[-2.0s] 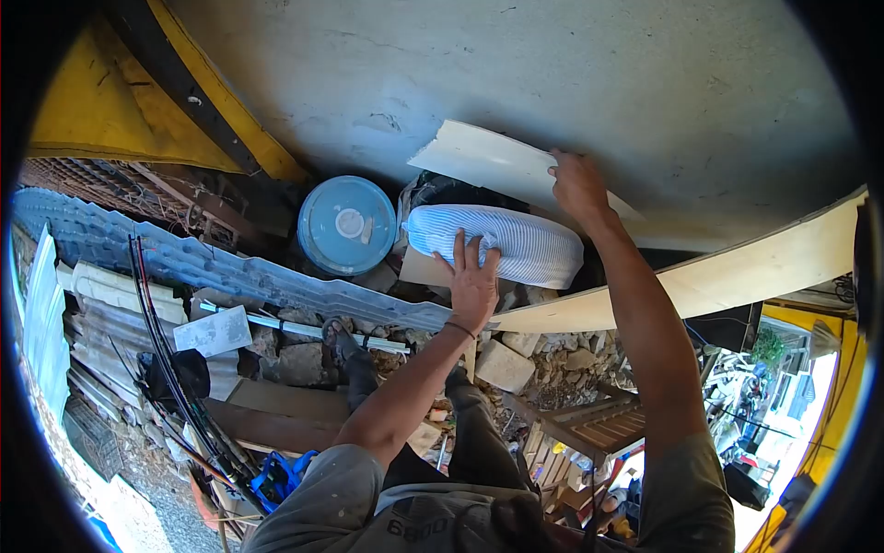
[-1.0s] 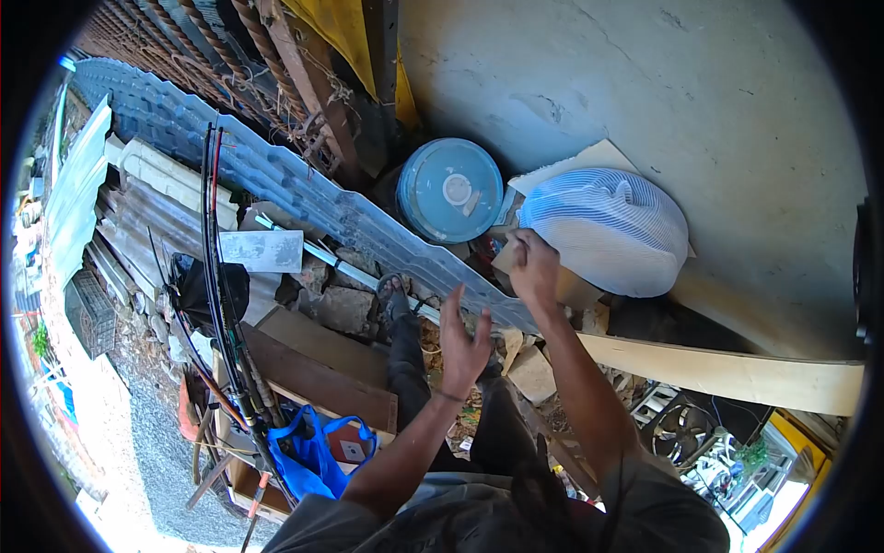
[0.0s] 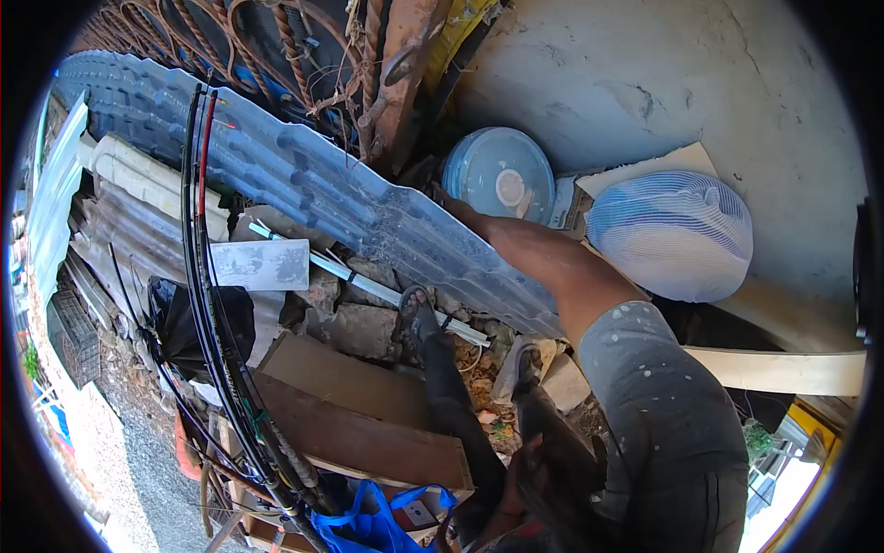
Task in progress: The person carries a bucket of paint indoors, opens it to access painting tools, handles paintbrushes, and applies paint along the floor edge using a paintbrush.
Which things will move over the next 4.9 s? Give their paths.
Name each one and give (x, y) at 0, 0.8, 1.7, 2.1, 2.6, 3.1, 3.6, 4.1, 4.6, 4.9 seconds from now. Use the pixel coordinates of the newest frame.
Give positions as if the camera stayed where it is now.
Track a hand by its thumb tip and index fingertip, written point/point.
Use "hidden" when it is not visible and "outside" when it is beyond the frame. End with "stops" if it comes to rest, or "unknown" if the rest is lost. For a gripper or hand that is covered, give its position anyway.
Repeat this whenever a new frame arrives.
paint bucket with colorful label: (496, 181) (496, 188) (546, 164) (697, 177) (716, 506) outside outside outside outside outside
round blue bucket lid: (503, 178) (503, 178) (576, 158) (788, 181) hidden hidden hidden hidden hidden outside
left hand: (554, 452)/(540, 434) (538, 454)/(529, 437) (536, 456)/(530, 440) (551, 467)/(547, 452) outside/(573, 533) outside outside outside outside outside
right hand: (446, 217)/(432, 211) (506, 241)/(507, 231) (657, 46)/(680, 93) unknown

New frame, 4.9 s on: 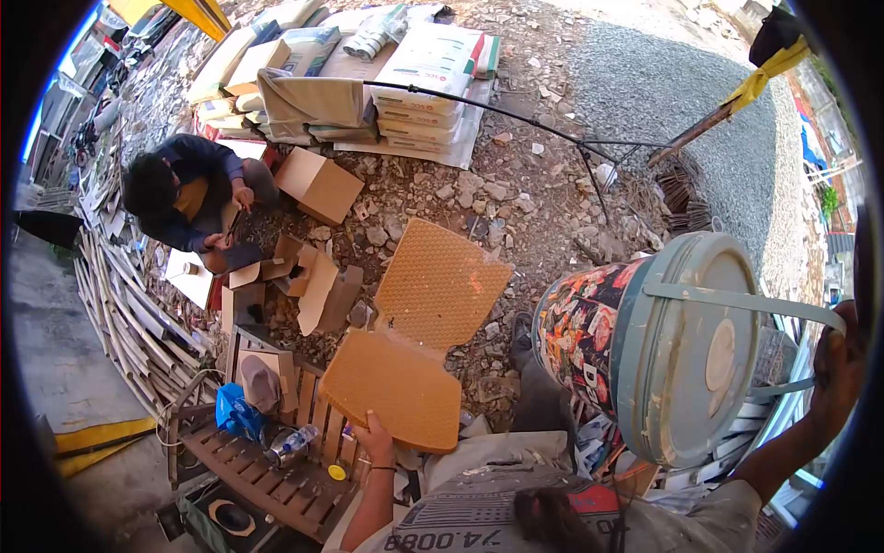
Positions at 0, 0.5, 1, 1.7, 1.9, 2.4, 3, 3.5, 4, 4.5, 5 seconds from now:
paint bucket with colorful label: (638, 341) (609, 172) (611, 167) (631, 130) (646, 150) (683, 190) (693, 214) (687, 216) (677, 214) (681, 195) (654, 130)
round blue bucket lid: (699, 350) (622, 174) (627, 168) (642, 138) (650, 154) (684, 191) (693, 215) (688, 217) (679, 216) (682, 196) (658, 133)
brown plastic chair: (418, 325) (429, 318) (462, 210) hidden hidden hidden hidden hidden hidden hidden hidden
black tripod stand draped with beige cloth: (428, 93) (428, 93) (428, 93) (524, 14) outside (736, 56) (761, 82) (772, 116) (785, 114) (771, 125) (771, 125)
left hand: (367, 406)/(366, 401) (368, 406)/(343, 412) (416, 104)/(407, 115) outside outside (755, 43)/(757, 45) (780, 68)/(782, 71) (793, 105)/(793, 107) (791, 118)/(785, 110) (766, 104)/(763, 83) (537, 60)/(529, 63)
right hand: (837, 329)/(840, 315) (644, 171)/(647, 174) (643, 162)/(647, 167) (649, 144)/(651, 155) (646, 150)/(647, 163) (677, 170)/(675, 187) (688, 198)/(686, 211) (683, 199)/(679, 214) (675, 201)/(672, 216) (678, 184)/(681, 191) (663, 128)/(664, 136)

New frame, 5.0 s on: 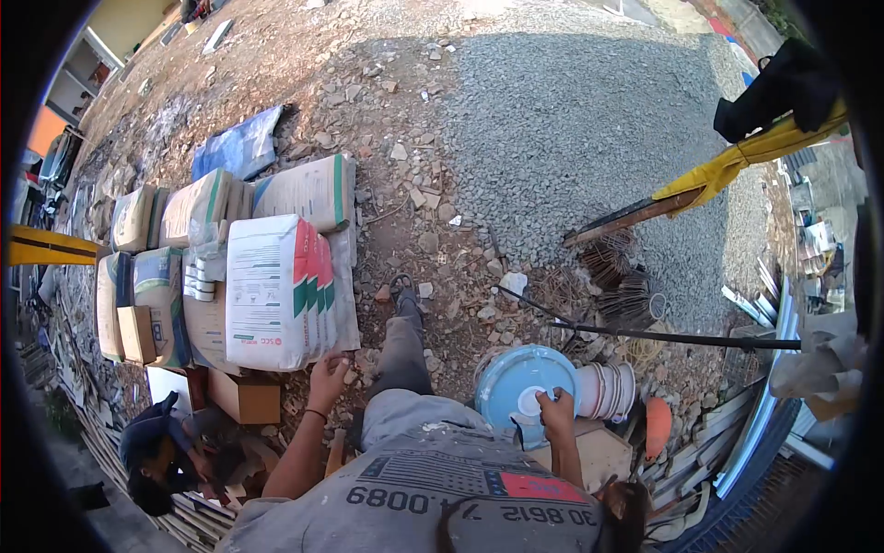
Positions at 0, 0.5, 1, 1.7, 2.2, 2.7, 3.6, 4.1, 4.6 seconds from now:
paint bucket with colorful label: (525, 394) (476, 195) (427, 44) outside outside outside (187, 15) (169, 20) (162, 26)
round blue bucket lid: (530, 397) (488, 197) (433, 42) outside outside outside (188, 14) (170, 18) (163, 25)
left hand: (346, 359)/(342, 353) (319, 95)/(318, 77) (314, 76)/(308, 78) (253, 63)/(250, 69) (224, 61)/(226, 63) (209, 53)/(210, 56) (170, 56)/(170, 60) (133, 57)/(133, 59) (145, 60)/(145, 63)
right hand: (538, 391)/(542, 389) (525, 178)/(529, 184) (453, 25)/(455, 26) outside outside outside (192, 8)/(192, 6) (173, 12)/(173, 12) (166, 18)/(166, 18)

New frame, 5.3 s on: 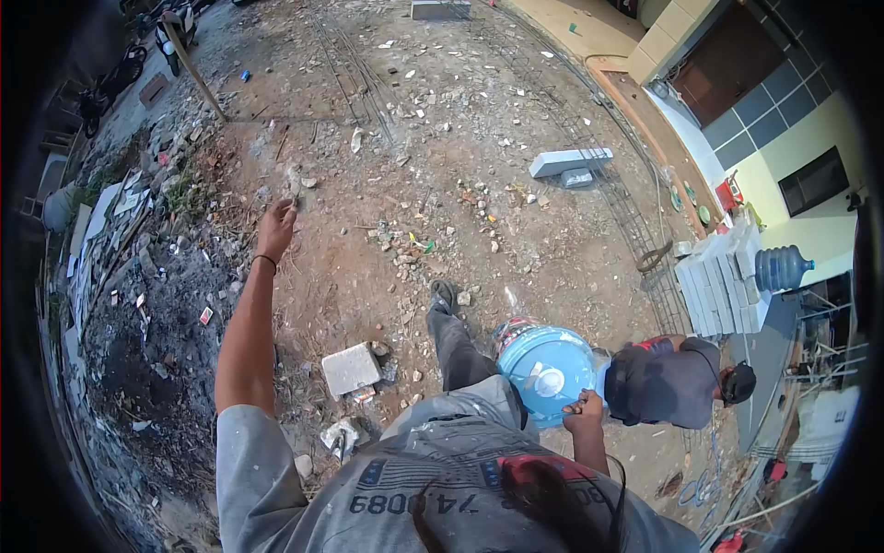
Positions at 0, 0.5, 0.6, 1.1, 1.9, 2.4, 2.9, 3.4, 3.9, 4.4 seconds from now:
paint bucket with colorful label: (541, 371) (492, 145) (482, 125) (433, 23) outside outside outside outside outside outside
round blue bucket lid: (547, 376) (497, 147) (486, 126) (437, 24) outside outside outside outside outside outside
left hand: (293, 205)/(291, 198) (351, 314)/(352, 320) (345, 288)/(347, 296) (299, 13)/(297, 17) (310, 17)/(308, 22) outside outside outside outside outside
right hand: (584, 391)/(585, 396) (513, 139)/(514, 145) (501, 117)/(501, 121) (458, 17)/(456, 17) outside outside outside outside outside outside

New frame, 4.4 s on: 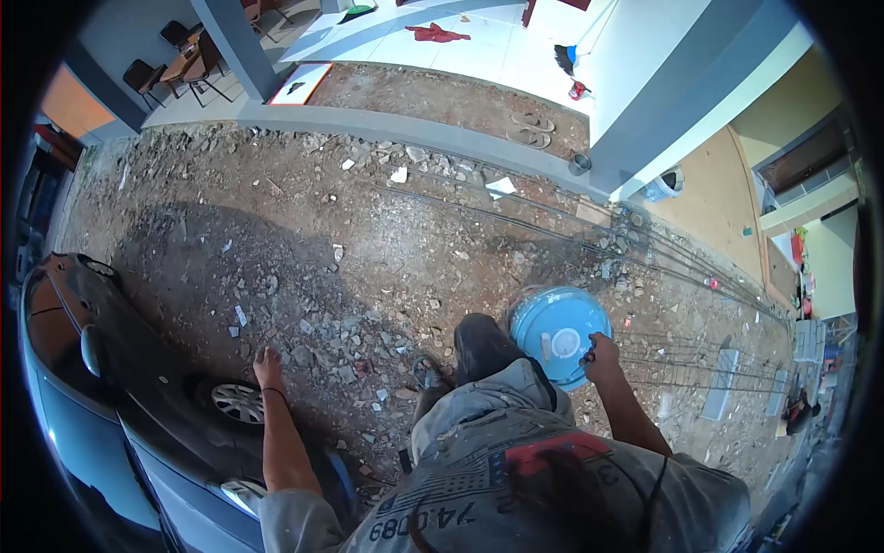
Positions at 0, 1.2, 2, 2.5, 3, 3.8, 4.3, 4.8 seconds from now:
paint bucket with colorful label: (558, 335) (466, 34) outside outside outside outside outside outside
round blue bucket lid: (564, 339) (472, 47) outside outside outside outside outside outside
left hand: (269, 347)/(274, 344) (322, 48)/(323, 50) outside outside outside outside outside outside
right hand: (589, 330)/(588, 335) (481, 26)/(480, 24) outside outside outside outside outside outside

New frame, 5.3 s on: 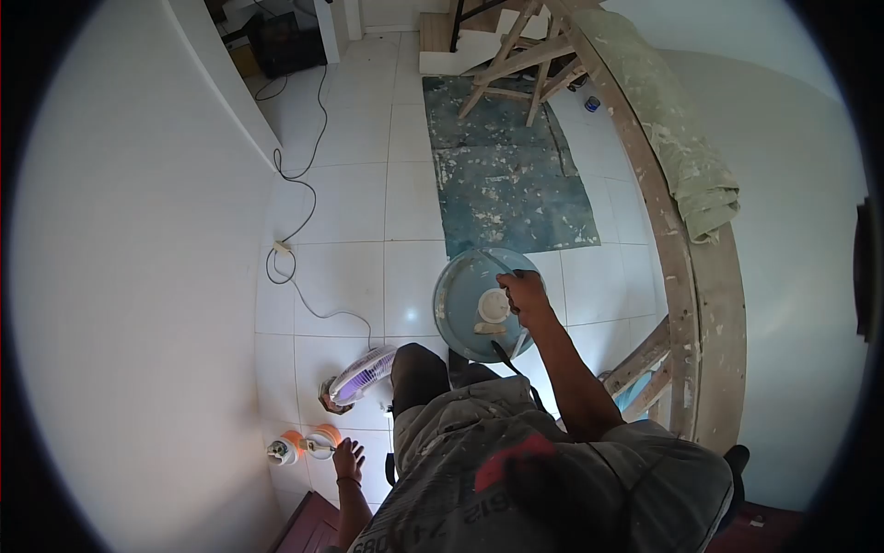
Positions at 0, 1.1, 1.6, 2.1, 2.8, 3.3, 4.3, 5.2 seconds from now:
paint bucket with colorful label: (488, 304) (425, 152) (422, 146) (420, 157) (417, 172) stops
round blue bucket lid: (490, 304) (429, 161) (422, 146) (422, 146) (421, 162) (423, 161) (388, 107) (389, 100)
left hand: (346, 437)/(349, 434) (266, 127)/(265, 134) (309, 82)/(308, 87) (381, 100)/(381, 106) (401, 151)/(398, 145) (403, 151)/(398, 144) (388, 111)/(390, 125) (377, 95)/(375, 98)
right hand: (499, 273)/(504, 282) (432, 144)/(435, 149) (416, 125)/(422, 132) (402, 154)/(404, 158) (430, 179)/(437, 190) (430, 174)/(436, 185) (370, 96)/(376, 96) (377, 118)/(382, 117)

